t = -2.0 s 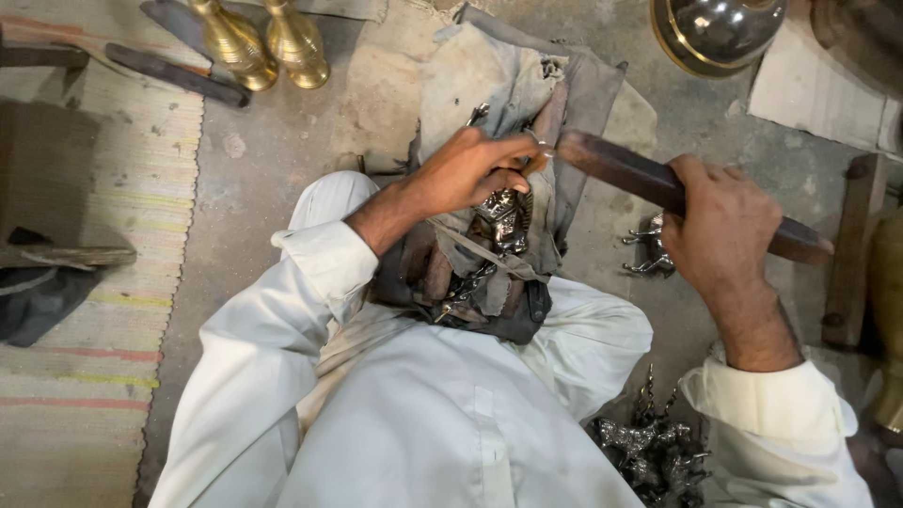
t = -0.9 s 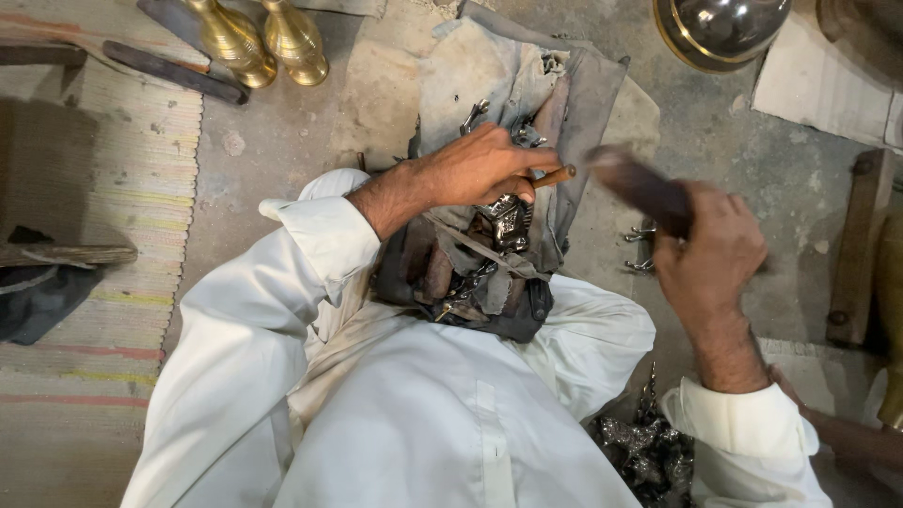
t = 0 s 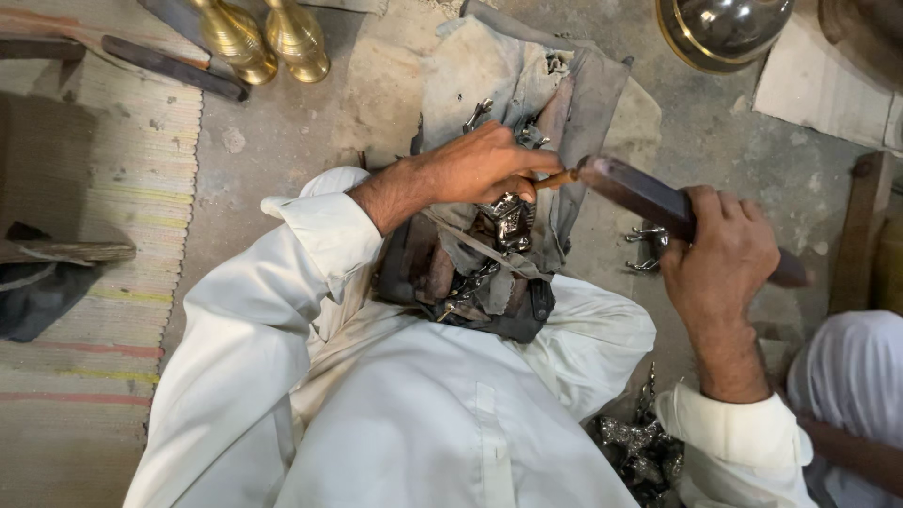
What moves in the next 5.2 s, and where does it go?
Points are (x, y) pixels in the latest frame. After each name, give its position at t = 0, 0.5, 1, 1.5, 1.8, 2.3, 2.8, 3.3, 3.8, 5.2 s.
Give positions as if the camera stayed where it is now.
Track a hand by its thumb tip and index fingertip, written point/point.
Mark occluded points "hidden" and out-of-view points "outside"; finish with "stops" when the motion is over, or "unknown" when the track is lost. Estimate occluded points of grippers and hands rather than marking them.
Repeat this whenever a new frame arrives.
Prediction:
dark wooden mallet stick: (689, 219) (654, 219) (674, 225) (678, 222) (677, 213) (668, 231) (648, 180) (688, 137) (674, 101) (630, 189)
small orange-brown chisel: (549, 182) (542, 187) (540, 188) (540, 186) (545, 187) (527, 163) (516, 154) (519, 152) (518, 150) (539, 141)
left hand: (532, 204)/(551, 177) (531, 206)/(551, 178) (531, 207)/(550, 180) (532, 203)/(550, 178) (533, 203)/(549, 181) (535, 191)/(542, 164) (521, 178)/(508, 143) (523, 174)/(514, 138) (521, 175)/(511, 141) (537, 168)/(550, 120)
right hand: (683, 236)/(687, 204) (648, 241)/(659, 213) (673, 238)/(679, 207) (670, 238)/(676, 205) (677, 235)/(688, 206) (664, 251)/(670, 215) (632, 196)/(645, 161) (667, 155)/(656, 118) (656, 141)/(689, 114) (604, 210)/(616, 190)

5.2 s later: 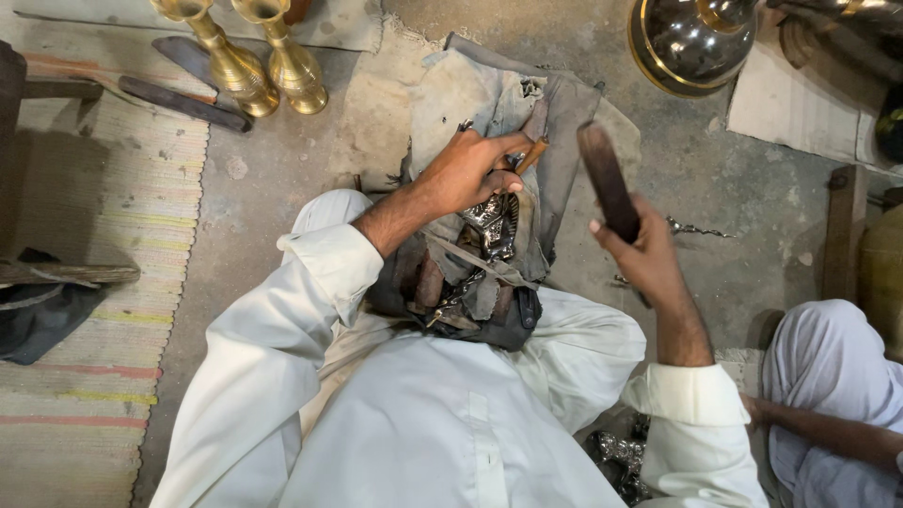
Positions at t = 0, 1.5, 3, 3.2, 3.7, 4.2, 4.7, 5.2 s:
dark wooden mallet stick: (615, 206) (657, 184) (660, 206) (657, 207) (619, 208) (545, 328) (551, 323) (551, 335)
small orange-brown chisel: (525, 162) (524, 158) (536, 174) (536, 176) (461, 142) (379, 254) (387, 245) (381, 257)
left hand: (524, 187)/(534, 143) (524, 184)/(529, 149) (526, 197)/(545, 159) (525, 198)/(546, 161) (493, 152)/(492, 123) (401, 231)/(398, 228) (430, 249)/(426, 234) (413, 233)/(411, 226)
right hand: (591, 227)/(602, 208) (642, 200)/(646, 163) (647, 223)/(655, 185) (649, 223)/(655, 189) (609, 244)/(629, 222) (522, 322)/(527, 316) (516, 315)/(528, 320) (523, 323)/(527, 325)

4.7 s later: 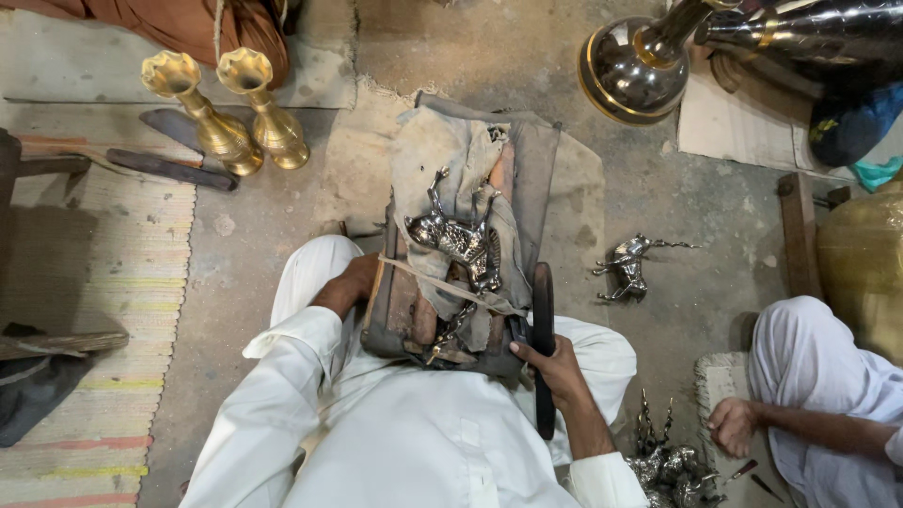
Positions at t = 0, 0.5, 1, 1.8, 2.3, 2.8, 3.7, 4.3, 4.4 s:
dark wooden mallet stick: (543, 347) (544, 360) (544, 397) (537, 399) (565, 319) (576, 279) (601, 214) (606, 208) (609, 226)
small orange-brown chisel: (375, 286) (370, 300) (371, 298) (404, 224) (446, 205) (502, 219) stops
left hand: (418, 287)/(413, 272) (400, 272)/(397, 266) (335, 230)/(333, 215) (418, 243)/(416, 217) (456, 233)/(458, 205) (500, 242)/(506, 207) (497, 242)/(500, 211) stops
right hand: (509, 343)/(521, 347) (516, 350)/(520, 353) (503, 338)/(497, 330) (499, 338)/(492, 329) (547, 317)/(536, 308) (559, 302)/(555, 282) (597, 234)/(603, 215) stops

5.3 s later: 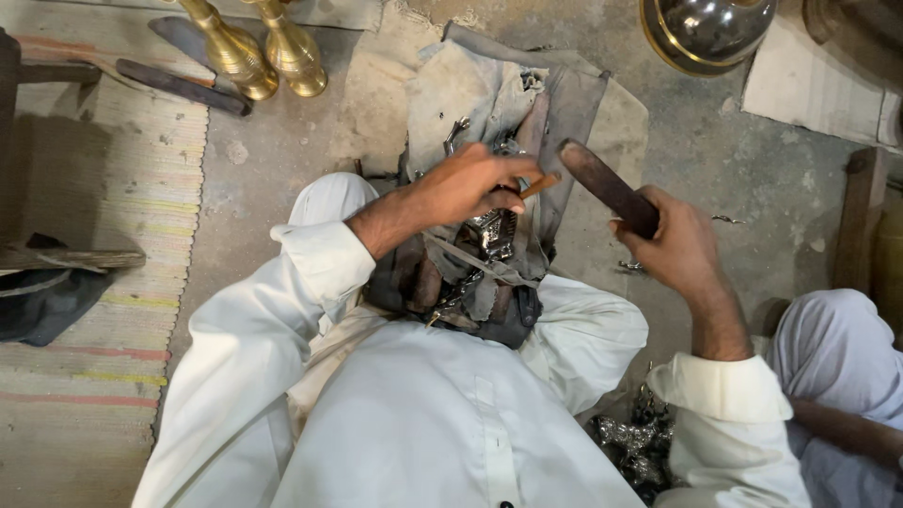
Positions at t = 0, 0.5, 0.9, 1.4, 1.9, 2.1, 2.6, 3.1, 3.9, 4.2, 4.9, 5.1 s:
dark wooden mallet stick: (629, 206) (653, 216) (634, 237) (644, 235) (697, 224) (639, 252) (580, 272) (620, 274) (625, 270) (643, 275) (590, 276) (581, 276)
small orange-brown chisel: (533, 189) (537, 200) (535, 202) (540, 202) (538, 195) (533, 186) (529, 215) (531, 217) (533, 217) (531, 218) stops
left hand: (524, 208)/(535, 178) (518, 216)/(533, 190) (520, 215)/(535, 189) (522, 218)/(534, 193) (523, 214)/(542, 185) (527, 204)/(541, 175) (516, 227)/(539, 206) (516, 229)/(540, 208) (516, 230)/(539, 211) (515, 229)/(541, 209) (513, 230)/(534, 206) (510, 228)/(533, 209)
right hand: (612, 228)/(630, 210) (620, 230)/(640, 217) (632, 247)/(646, 220) (635, 242)/(654, 226) (643, 245)/(667, 222) (632, 266)/(644, 236) (556, 292)/(574, 275) (606, 291)/(627, 260) (620, 285)/(644, 262) (619, 286)/(650, 263) (565, 297)/(583, 280) (564, 290)/(589, 274)

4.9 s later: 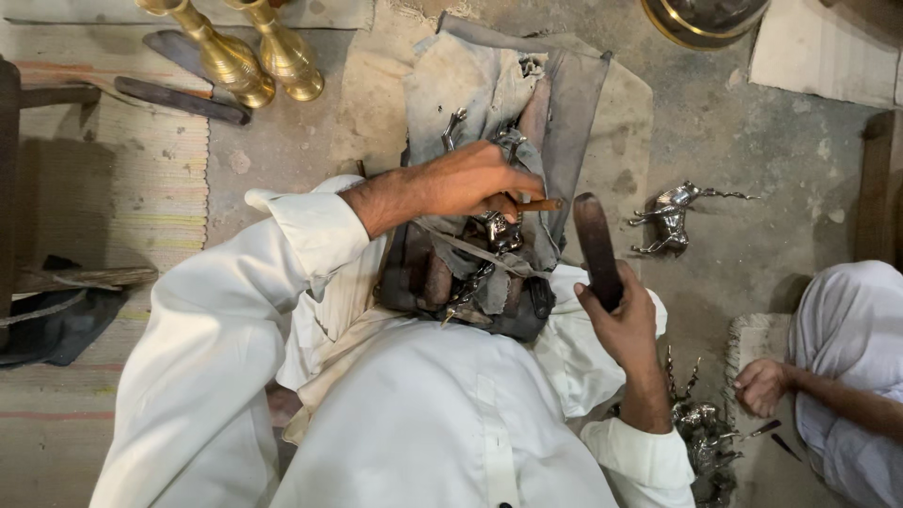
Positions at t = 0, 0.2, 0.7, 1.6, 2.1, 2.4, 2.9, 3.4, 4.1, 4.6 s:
dark wooden mallet stick: (601, 262) (593, 263) (621, 256) (630, 254) (640, 255) (632, 257) (664, 259) (606, 254) (625, 259) (631, 253)
right hand: (577, 285)/(594, 268) (576, 279)/(601, 261) (620, 277)/(643, 244) (626, 264)/(650, 241) (634, 271)/(658, 242) (628, 277)/(648, 244) (627, 269)/(653, 247) (583, 277)/(602, 259) (622, 270)/(641, 239) (622, 266)/(647, 242)

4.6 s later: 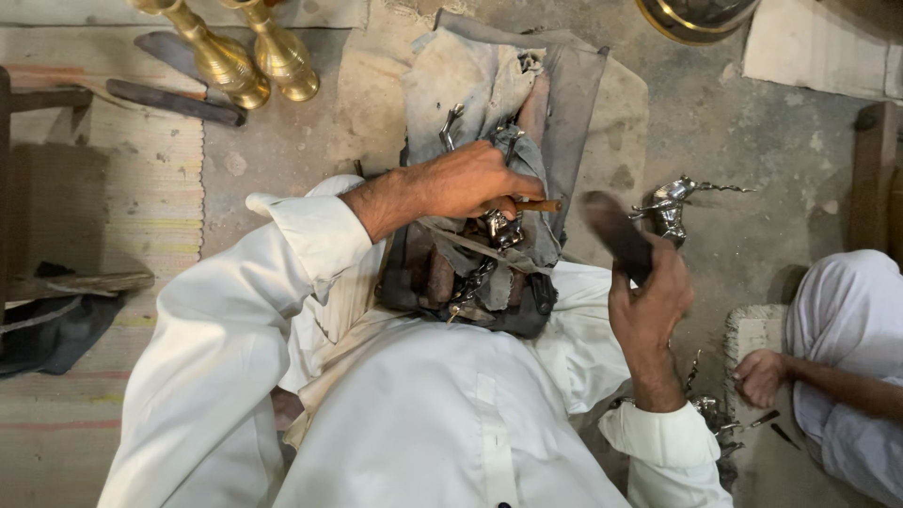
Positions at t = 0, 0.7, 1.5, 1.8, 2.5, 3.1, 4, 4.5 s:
dark wooden mallet stick: (629, 248) (675, 253) (629, 254) (631, 251) (638, 251) (648, 252) (592, 225) (615, 204)
small orange-brown chisel: (531, 206) (532, 203) (523, 208) (522, 207) (529, 208) (532, 203) (512, 174) (523, 178)
left hand: (516, 219)/(538, 200) (518, 215)/(543, 191) (510, 216)/(527, 198) (510, 217)/(529, 197) (513, 218)/(535, 200) (515, 215)/(535, 194) (515, 192)/(519, 158) (511, 194)/(524, 165)
right hand: (621, 262)/(645, 237) (635, 262)/(660, 236) (625, 261)/(643, 230) (627, 258)/(636, 226) (633, 259)/(652, 234) (642, 255)/(663, 229) (573, 252)/(584, 234) (601, 217)/(625, 203)

